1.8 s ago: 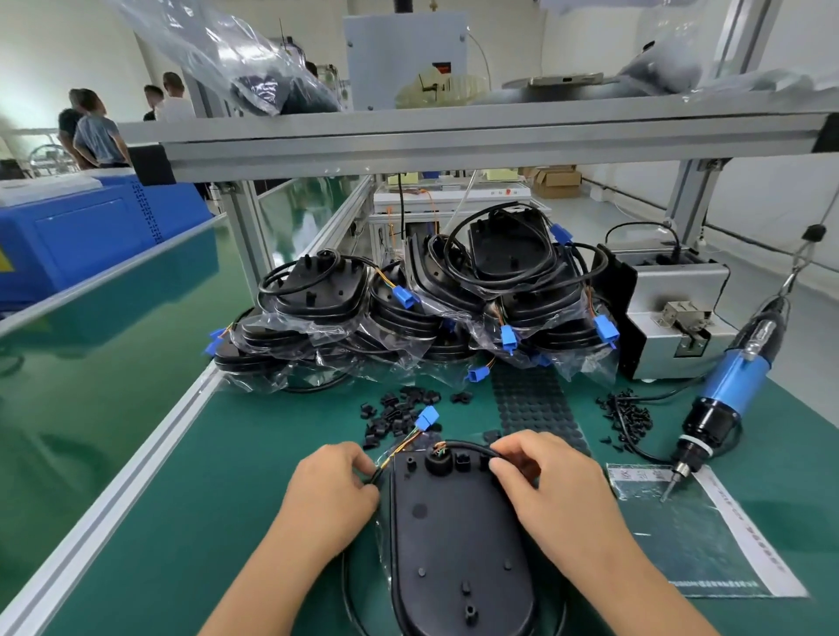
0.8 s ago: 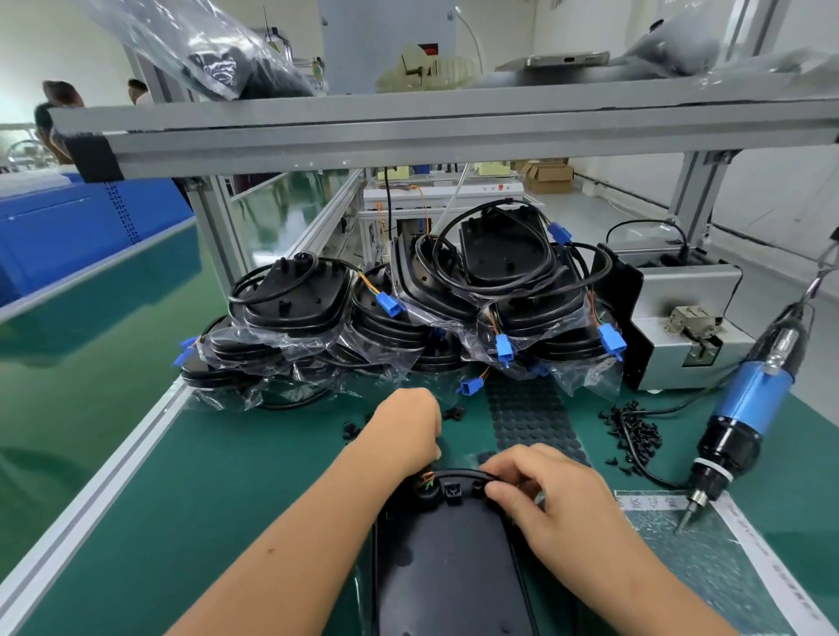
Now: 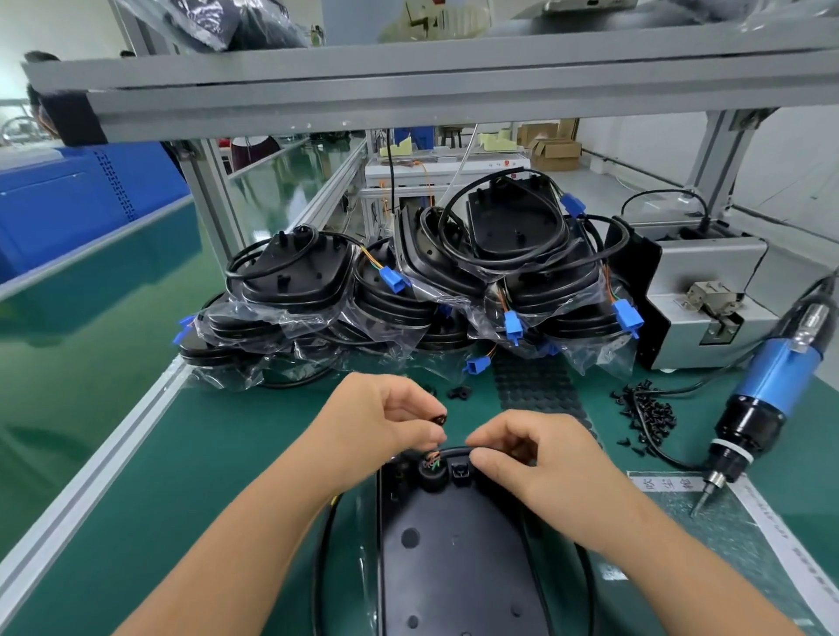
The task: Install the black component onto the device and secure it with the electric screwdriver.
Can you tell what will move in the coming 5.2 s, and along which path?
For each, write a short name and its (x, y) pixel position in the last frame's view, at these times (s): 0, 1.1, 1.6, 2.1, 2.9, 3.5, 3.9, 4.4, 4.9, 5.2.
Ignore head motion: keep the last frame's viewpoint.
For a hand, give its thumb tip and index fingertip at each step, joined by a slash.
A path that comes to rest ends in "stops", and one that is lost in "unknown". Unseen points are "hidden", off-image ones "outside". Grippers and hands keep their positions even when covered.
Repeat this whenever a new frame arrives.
black oval device with cable: (459, 561) (462, 563) (461, 567) (464, 570) (462, 572) (463, 571) (463, 571) (461, 573) stops
small black cable clip: (438, 421) (463, 453) (468, 463) (464, 461) (460, 439) (456, 445) (452, 444) (459, 459) (462, 472) (465, 477)
left hand: (437, 437)/(440, 419) (455, 439)/(458, 445) (467, 446)/(472, 452) (473, 445)/(466, 459) (468, 447)/(478, 423) (479, 429)/(457, 439) (479, 430)/(450, 440) (471, 445)/(456, 464) (468, 454)/(456, 467) (468, 454)/(465, 466)
right hand: (468, 453)/(466, 454) (470, 444)/(470, 449) (474, 449)/(469, 455) (472, 452)/(469, 454) (470, 452)/(476, 456) (470, 454)/(479, 461) (470, 454)/(477, 461) (468, 455)/(474, 458) (487, 453)/(482, 461) (638, 423)/(628, 422)

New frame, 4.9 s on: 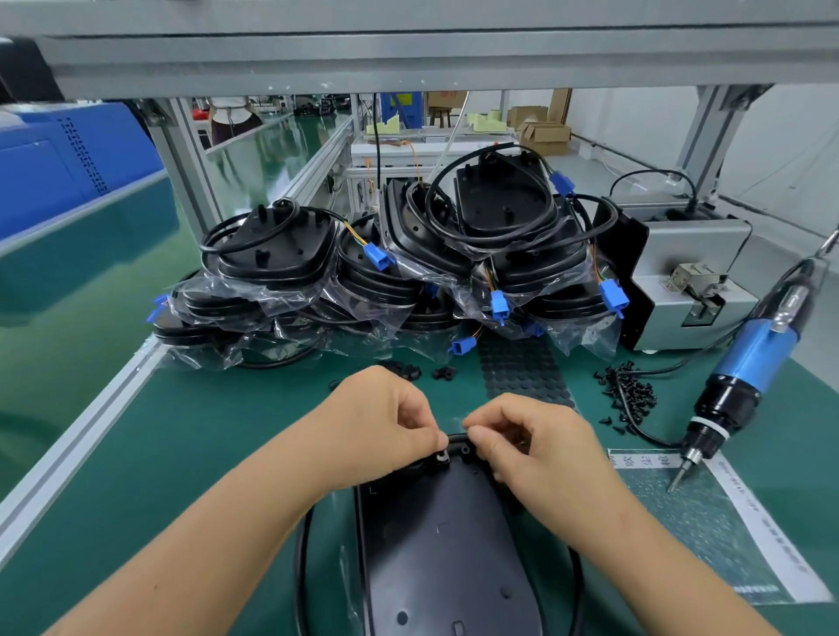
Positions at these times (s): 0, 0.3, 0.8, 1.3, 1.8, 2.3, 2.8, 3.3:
blue and black electric screwdriver: (755, 355) (755, 355) (755, 355) (755, 355) (755, 355) (747, 351) (815, 288) (753, 303)
small black screw: hidden hidden hidden (567, 377) (568, 387) (568, 400) (569, 416) (507, 428)
left hand: (450, 433)/(437, 446) (449, 434)/(447, 446) (467, 396)/(473, 406) (574, 400)/(571, 383) (557, 388)/(573, 388) (575, 410)/(585, 413) (566, 428)/(565, 420) (498, 435)/(500, 431)
right hand: (469, 433)/(463, 440) (618, 403)/(608, 402) (601, 410)/(588, 407) (562, 378)/(560, 377) (785, 371)/(792, 372) (715, 344)/(701, 370) (787, 250)/(731, 276) (727, 267)/(670, 288)

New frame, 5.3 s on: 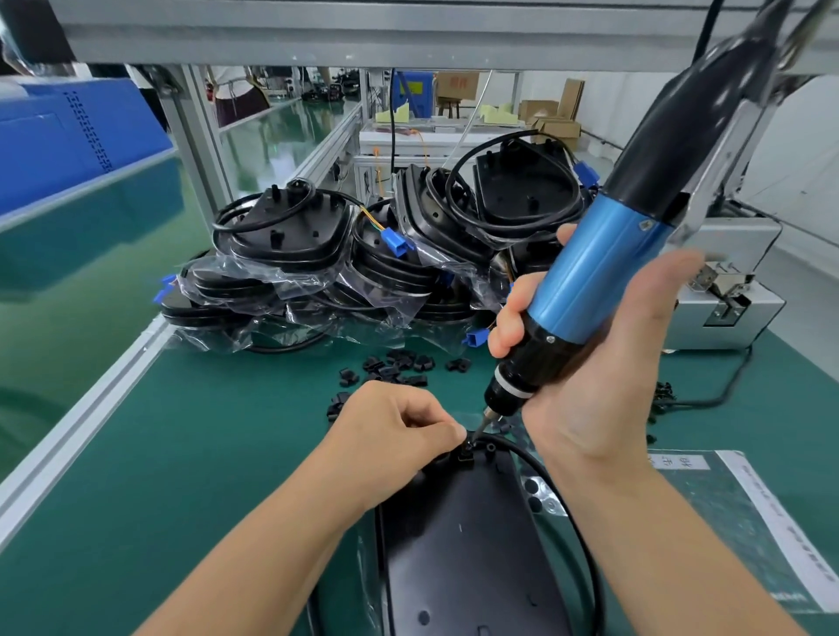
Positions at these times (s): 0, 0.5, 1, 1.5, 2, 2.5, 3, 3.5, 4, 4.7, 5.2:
blue and black electric screwdriver: hidden hidden (557, 279) (539, 274) (540, 259) (522, 258) (534, 260) (531, 259) (525, 260) (527, 275) (528, 273)

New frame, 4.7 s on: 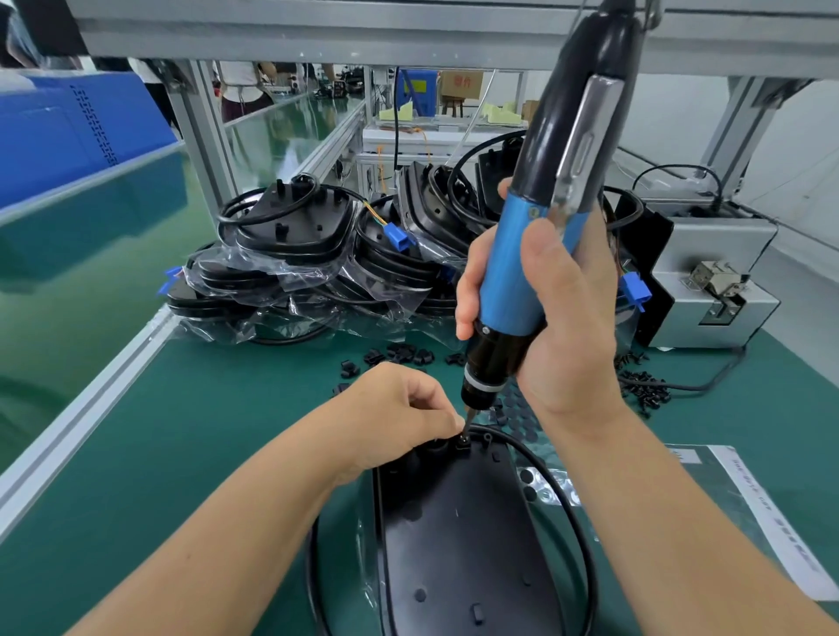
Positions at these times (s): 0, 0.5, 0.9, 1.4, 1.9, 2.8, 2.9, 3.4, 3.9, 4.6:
black oval device with cable: (464, 534) (464, 535) (466, 539) (462, 563) (474, 563) (474, 563) (474, 563) (474, 563) (474, 563) (453, 568)
blue and black electric screwdriver: (524, 266) (526, 265) (597, 273) (751, 305) (777, 365) (778, 374) stops
left hand: (465, 421)/(459, 434) (464, 422)/(458, 434) (468, 424)/(460, 437) (456, 426)/(449, 442) (557, 464)/(536, 417) (527, 452)/(525, 437) (528, 454)/(526, 437) (531, 446)/(529, 427) (524, 442)/(527, 432) (388, 480)/(413, 421)
right hand: (519, 220)/(504, 201) (527, 217)/(500, 196) (630, 203)/(563, 212) (792, 227)/(751, 259) (802, 308)/(763, 343) (528, 451)/(525, 438) (531, 446)/(528, 440) (523, 448)/(531, 435) (532, 440)/(549, 445) (375, 532)/(384, 545)

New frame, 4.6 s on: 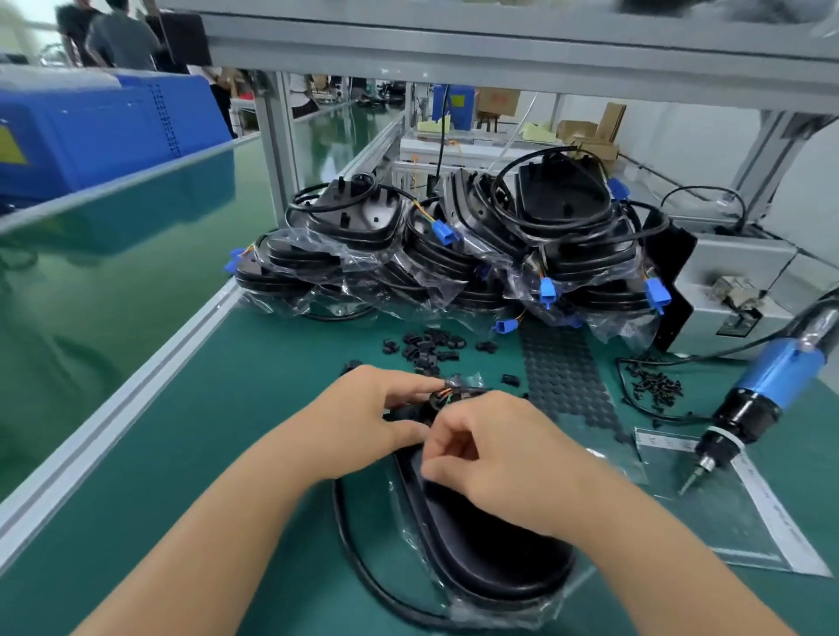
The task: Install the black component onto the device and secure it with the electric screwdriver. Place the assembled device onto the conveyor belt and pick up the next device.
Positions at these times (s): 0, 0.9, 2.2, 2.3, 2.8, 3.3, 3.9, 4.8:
black oval device with cable: (482, 501) (474, 500) (473, 479) (476, 483) (257, 452) outside outside hidden
left hand: (429, 430)/(452, 385) (356, 435)/(322, 411) (416, 433)/(386, 454) (416, 424)/(385, 468) (148, 395)/(194, 456) outside unknown
right hand: (422, 462)/(430, 470) (432, 446)/(441, 452) (508, 399)/(521, 411) (501, 399)/(519, 413) (311, 376)/(291, 375) outside outside (401, 377)/(385, 366)

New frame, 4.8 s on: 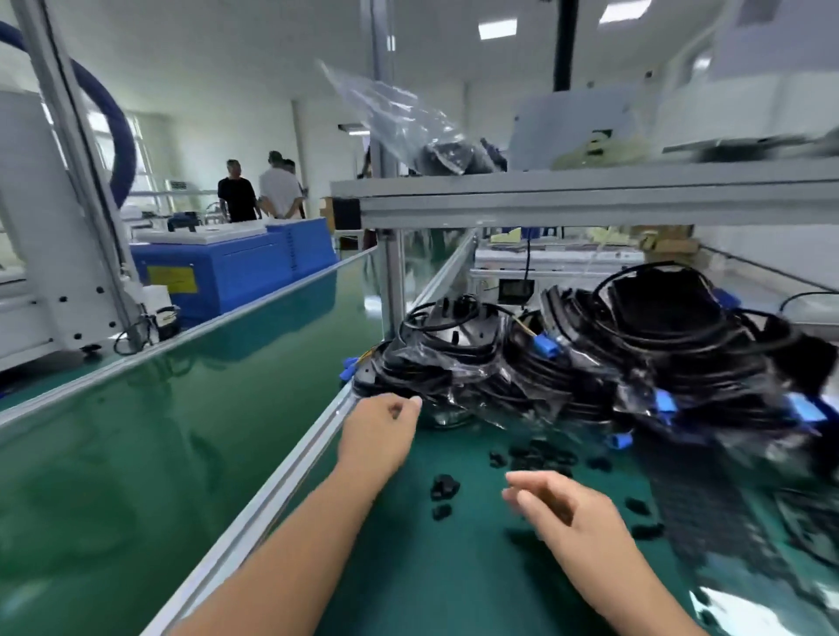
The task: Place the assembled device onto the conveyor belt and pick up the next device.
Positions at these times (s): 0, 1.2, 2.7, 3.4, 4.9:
black oval device with cable: (452, 332) (492, 452) outside outside outside
small black cable clip: hidden hidden (459, 524) (446, 495) (638, 537)
left hand: (416, 395)/(417, 414) (465, 455)/(474, 469) (539, 578)/outside (457, 499)/(450, 502) (631, 523)/(624, 534)
right hand: (517, 498)/(501, 485) (676, 419)/(658, 371) (729, 592)/(697, 572) (694, 556)/(687, 574) (663, 549)/(653, 551)

